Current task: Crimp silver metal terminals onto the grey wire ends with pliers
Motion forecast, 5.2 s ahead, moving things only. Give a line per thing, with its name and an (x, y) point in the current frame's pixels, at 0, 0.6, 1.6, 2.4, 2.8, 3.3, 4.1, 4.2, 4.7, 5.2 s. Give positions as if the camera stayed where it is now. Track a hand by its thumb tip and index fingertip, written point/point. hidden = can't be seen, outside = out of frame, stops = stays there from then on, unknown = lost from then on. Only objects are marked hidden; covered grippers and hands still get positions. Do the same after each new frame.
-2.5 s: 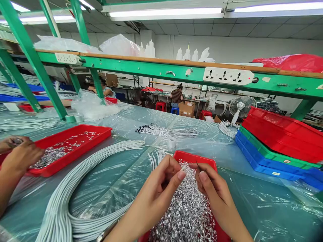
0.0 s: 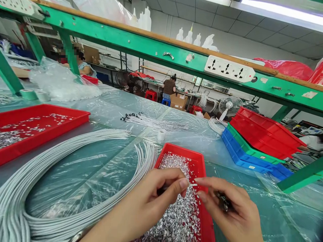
small black snips: (223, 200) (211, 198) (202, 188) (207, 192) (212, 197) (217, 198) (301, 196) (251, 173) (191, 172) (193, 177)
grey wire: (192, 185) (187, 189) (186, 188) (186, 185) (188, 188) (190, 188) (171, 155) (181, 162) (185, 168) (188, 172)
left hand: (190, 181)/(176, 202) (193, 188)/(186, 203) (183, 188)/(186, 198) (186, 183)/(179, 202) (186, 188)/(178, 203) (190, 189)/(184, 204) (176, 159)/(170, 176) (179, 160)/(174, 175) (186, 168)/(183, 183) (189, 173)/(183, 190)
right hand: (196, 189)/(196, 185) (200, 195)/(193, 195) (189, 187)/(190, 195) (195, 187)/(190, 192) (197, 190)/(191, 197) (199, 188)/(196, 197) (256, 177)/(251, 178) (235, 171)/(230, 167) (194, 174)/(184, 169) (194, 174)/(181, 170)

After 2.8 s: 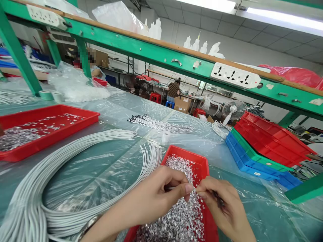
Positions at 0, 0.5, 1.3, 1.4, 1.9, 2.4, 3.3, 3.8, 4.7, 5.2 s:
small black snips: (219, 199) (223, 200) (306, 201) (257, 177) (197, 174) (199, 179) (200, 170) (218, 202) (207, 194) (213, 192)
grey wire: (195, 190) (197, 190) (179, 157) (188, 164) (193, 170) (195, 174) (183, 165) (191, 185) (191, 188) (192, 195)
left hand: (193, 189)/(185, 203) (198, 190)/(191, 204) (184, 161)/(178, 177) (187, 162)/(182, 176) (193, 170)/(190, 184) (196, 174)/(190, 191) (181, 165)/(181, 181) (189, 184)/(188, 197) (190, 185)/(186, 202) (192, 187)/(192, 203)
right hand: (203, 192)/(198, 198) (206, 190)/(203, 198) (261, 181)/(257, 182) (241, 175)/(235, 170) (201, 176)/(190, 171) (201, 176)/(187, 172) (200, 170)/(194, 165) (199, 193)/(195, 189) (201, 192)/(192, 193) (192, 188)/(193, 198)

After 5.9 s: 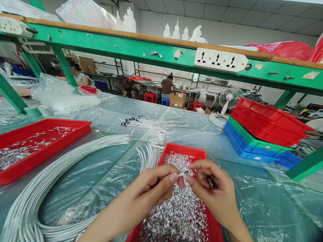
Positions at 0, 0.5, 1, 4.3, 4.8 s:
small black snips: (209, 181) (210, 188) (207, 190) hidden (211, 175)
grey wire: hidden hidden hidden (114, 135) (174, 158)
left hand: (179, 173)/(176, 193) (179, 175)/(182, 191) (180, 171)/(178, 189) (114, 143)/(135, 155) (176, 159)/(175, 182)
right hand: (189, 177)/(189, 172) (189, 176)/(187, 177) (189, 174)/(186, 178) unknown

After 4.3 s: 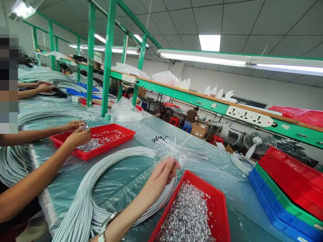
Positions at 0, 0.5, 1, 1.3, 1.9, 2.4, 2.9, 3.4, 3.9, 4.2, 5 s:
small black snips: hidden (235, 209) (226, 203) (226, 206) (221, 206) (221, 204) (222, 206) (235, 206) (245, 229) (241, 227) (239, 217)
grey wire: (174, 152) (208, 181) (215, 193) (217, 196) (218, 200) (219, 199) (220, 201) (214, 189) (219, 201) (219, 206) (222, 219)
left hand: (177, 157)/(178, 169) (211, 181)/(206, 200) (216, 189)/(212, 211) (219, 193)/(217, 212) (219, 198)/(218, 214) (212, 200)/(218, 200) (210, 205)/(218, 196) (207, 190)/(211, 188) (213, 199)/(217, 201) (215, 201)/(218, 204) (220, 213)/(222, 223)

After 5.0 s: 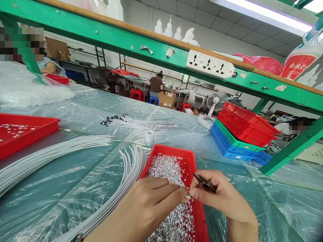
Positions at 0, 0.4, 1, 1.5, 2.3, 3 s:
small black snips: (205, 184) (201, 181) (208, 192) (210, 194) (210, 188) (210, 191)
grey wire: (188, 197) (188, 195) (183, 180) (184, 183) (184, 181) (180, 172)
left hand: (183, 198)/(188, 200) (184, 194)/(188, 194) (180, 178)/(182, 203) (180, 183)/(184, 208) (183, 182)/(187, 200) (179, 175)/(186, 178)
right hand: (188, 191)/(194, 199) (188, 189)/(193, 194) (187, 183)/(187, 181) (192, 183)/(189, 188) (189, 181)/(189, 188) (188, 186)/(187, 194)

